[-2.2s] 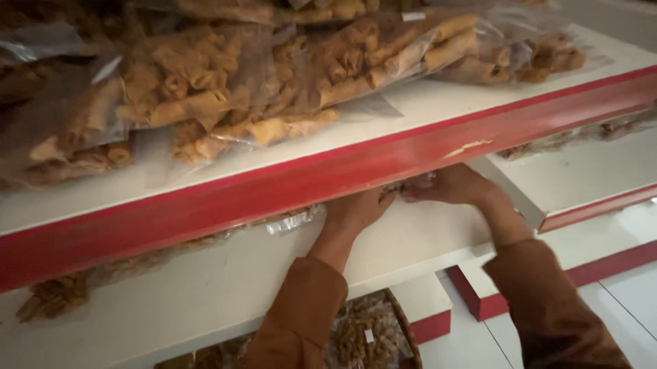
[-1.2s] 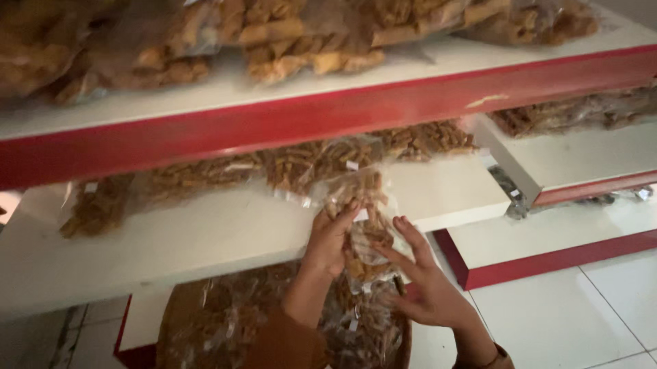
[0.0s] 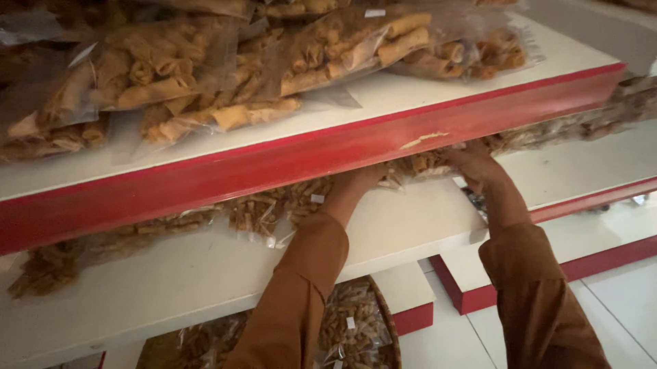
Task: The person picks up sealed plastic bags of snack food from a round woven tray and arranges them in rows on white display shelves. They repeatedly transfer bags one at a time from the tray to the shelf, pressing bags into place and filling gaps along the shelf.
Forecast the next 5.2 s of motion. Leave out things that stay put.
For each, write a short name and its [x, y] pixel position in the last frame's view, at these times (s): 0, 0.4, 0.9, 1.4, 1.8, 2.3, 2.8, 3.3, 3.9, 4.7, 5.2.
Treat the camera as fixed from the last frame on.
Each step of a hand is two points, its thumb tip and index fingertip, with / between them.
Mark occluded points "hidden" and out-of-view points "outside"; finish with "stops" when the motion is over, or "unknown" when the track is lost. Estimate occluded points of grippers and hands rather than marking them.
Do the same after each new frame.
clear bag of snack sticks: [423, 163] [416, 167] [394, 161] stops
clear bag of snack sticks: hidden [350, 185] [316, 244] [315, 305] outside outside outside [330, 364] outside outside hidden
clear bag of snack sticks: [310, 200] [310, 200] [310, 200] [310, 200] [310, 200] [310, 200] [310, 200] [310, 200] [318, 199] [323, 348] outside
left hand: [396, 156]/[388, 138] [341, 154]/[328, 133] [307, 265]/[296, 236] [321, 341]/[309, 300] outside/[296, 364] outside/[309, 361] outside/[309, 354] outside/[319, 368] outside/[315, 364] outside outside
right hand: [435, 143]/[438, 126] [421, 151]/[419, 136] [413, 186]/[415, 172] [328, 344]/[326, 308] outside outside/[343, 365] outside/[334, 360] outside [303, 243]/[306, 192] outside/[337, 367] outside/[343, 357]

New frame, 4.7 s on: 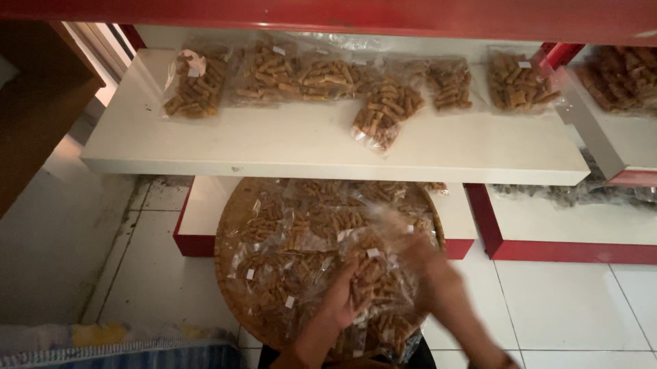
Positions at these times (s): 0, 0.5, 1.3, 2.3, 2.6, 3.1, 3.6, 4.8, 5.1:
clear bag of snack sticks: [398, 228] [370, 258] [346, 265] [338, 273] [345, 279] [339, 272] [330, 275] hidden hidden
clear bag of snack sticks: [386, 113] [386, 113] [386, 113] [411, 224] [365, 236] [373, 261] [403, 263] [352, 270] [338, 275]
left hand: [354, 257]/[370, 259] [362, 265]/[366, 266] [348, 268]/[346, 264] [335, 274]/[312, 272] [348, 279]/[326, 277] [341, 270]/[313, 275] [326, 270]/[327, 271] [324, 271]/[320, 266] [317, 270]/[328, 258]
right hand: [406, 273]/[401, 248] [390, 276]/[395, 250] [419, 133]/[436, 126] [427, 203]/[441, 188] [357, 242]/[368, 201] [366, 282]/[377, 243] [418, 269]/[409, 254] [367, 285]/[370, 253] [394, 241]/[399, 206]

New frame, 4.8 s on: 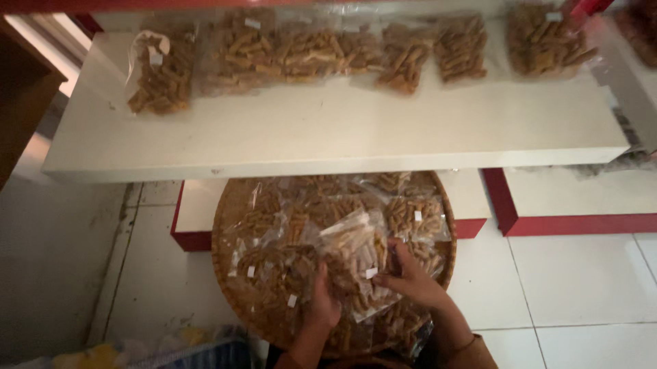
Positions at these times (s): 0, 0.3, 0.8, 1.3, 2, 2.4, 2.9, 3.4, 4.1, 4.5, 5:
clear bag of snack sticks: [359, 262] [345, 268] [330, 265] [332, 273] [341, 271] [341, 268] [357, 249] [407, 231] [487, 56] [495, 62] [487, 62]
clear bag of snack sticks: [461, 48] [461, 48] [455, 60] [509, 77] [478, 65] [470, 47] [470, 47] [470, 47] hidden hidden hidden
left hand: [331, 262]/[327, 254] [323, 262]/[335, 248] [308, 254]/[321, 240] [308, 270]/[324, 254] [316, 262]/[323, 248] [323, 248]/[324, 238] [341, 250]/[325, 245] [374, 225]/[368, 215] [466, 26]/[448, 17] [469, 13]/[453, 16] [468, 9]/[454, 15]
right hand: [376, 279]/[378, 243] [404, 233]/[408, 193] [463, 13]/outside [527, 62]/[545, 19] [435, 111]/[464, 62] [431, 67]/[457, 24] [420, 239]/[432, 197] [426, 260]/[441, 204] [494, 30]/[493, 28] [499, 50]/[505, 28] [506, 13]/outside

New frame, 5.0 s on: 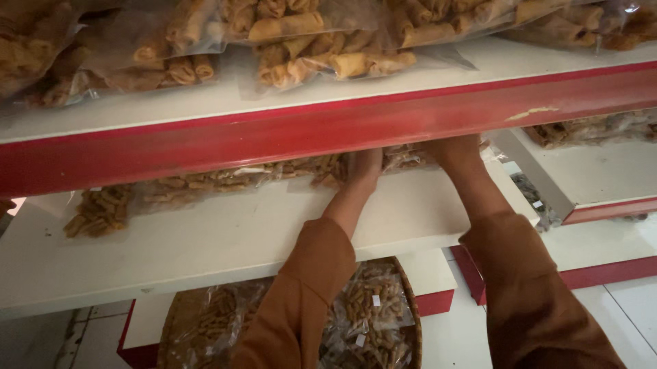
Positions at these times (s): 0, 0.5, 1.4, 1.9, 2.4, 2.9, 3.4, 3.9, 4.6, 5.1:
clear bag of snack sticks: [406, 157] [398, 160] [415, 158] [402, 160] [426, 154] [428, 153] [413, 157] [416, 155] [388, 151] [388, 151]
clear bag of snack sticks: [328, 170] [328, 170] [328, 170] [328, 170] [328, 170] [328, 170] [328, 170] [328, 170] [326, 165] [320, 331]
left hand: [380, 118]/[376, 119] [381, 122]/[378, 123] [395, 125]/[386, 123] [387, 123]/[377, 122] [432, 183]/[421, 135] [420, 171]/[413, 135] [377, 122]/[381, 127] [378, 125]/[381, 126] [256, 280]/[274, 267] [318, 320]/[332, 311]
right hand: [409, 120]/[421, 106] [396, 150]/[404, 123] [448, 136]/[460, 123] [416, 160]/[417, 136] [487, 124]/[482, 116] [494, 148]/[487, 130] [497, 145]/[520, 108] [527, 140]/[555, 119] [344, 196]/[332, 176] outside/[357, 358]

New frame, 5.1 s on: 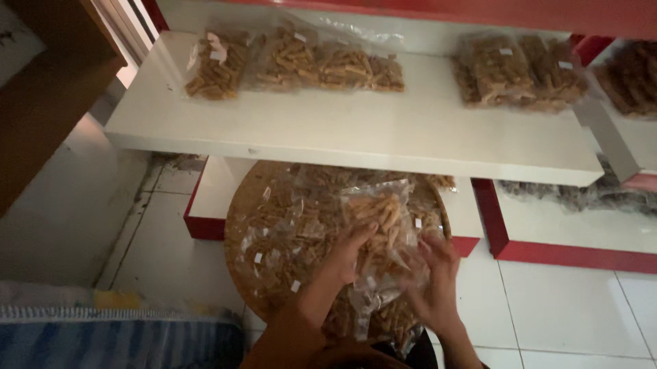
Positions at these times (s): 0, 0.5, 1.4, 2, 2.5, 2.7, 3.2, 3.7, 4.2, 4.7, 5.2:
clear bag of snack sticks: [378, 228] [356, 233] [432, 72] stops
clear bag of snack sticks: [345, 66] [345, 66] [345, 66] [345, 66] [345, 66] [345, 66] [345, 67] [381, 196] [383, 227] [344, 221] [357, 214]
left hand: [374, 221]/[381, 222] [358, 256]/[345, 232] [310, 232]/[314, 230] [306, 236]/[310, 232] [322, 235]/[324, 231] [317, 236]/[318, 233] [313, 239]/[318, 236] [354, 241]/[358, 217] [306, 241]/[327, 236] [346, 235]/[342, 226] [353, 228]/[366, 225]
right hand: [406, 269]/[417, 244] [369, 264]/[379, 242] [437, 78]/[452, 49] [467, 95]/[516, 44] [373, 97]/[389, 47] [358, 107]/[371, 57] [383, 85]/[380, 71] [420, 197]/[424, 172] [391, 226]/[392, 210] [384, 245]/[383, 239] [351, 246]/[364, 207]

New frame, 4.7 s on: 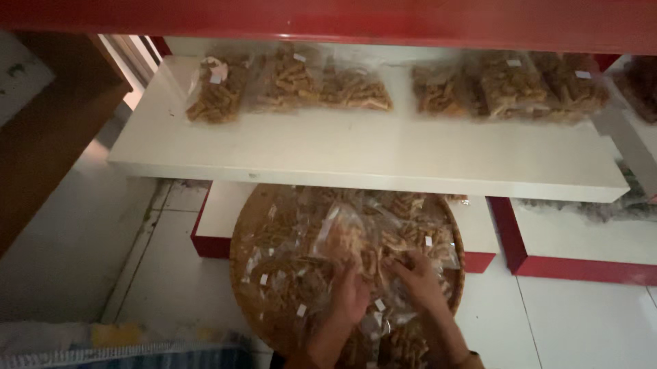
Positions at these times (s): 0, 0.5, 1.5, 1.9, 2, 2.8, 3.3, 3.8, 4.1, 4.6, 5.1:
clear bag of snack sticks: [351, 241] [364, 235] [365, 251] [367, 246] [359, 254] [366, 267] [369, 255] [423, 197] [442, 102] [440, 102] [445, 97]
left hand: [354, 255]/[350, 244] [360, 248]/[374, 243] [362, 261]/[356, 256] [375, 280]/[367, 257] [372, 279]/[366, 268] [364, 266]/[356, 268] [374, 283]/[342, 261] [364, 201]/[359, 182] [402, 65]/[409, 61] [427, 65]/[428, 64] [321, 119]/[328, 116]
right hand: [394, 265]/[393, 258] [359, 269]/[372, 227] [380, 271]/[389, 250] [389, 275]/[384, 257] [379, 282]/[386, 279] [388, 286]/[391, 267] [390, 291]/[396, 255] [449, 182]/[436, 155] [476, 92]/[482, 59] [425, 118]/[434, 83] [365, 100]/[362, 89]

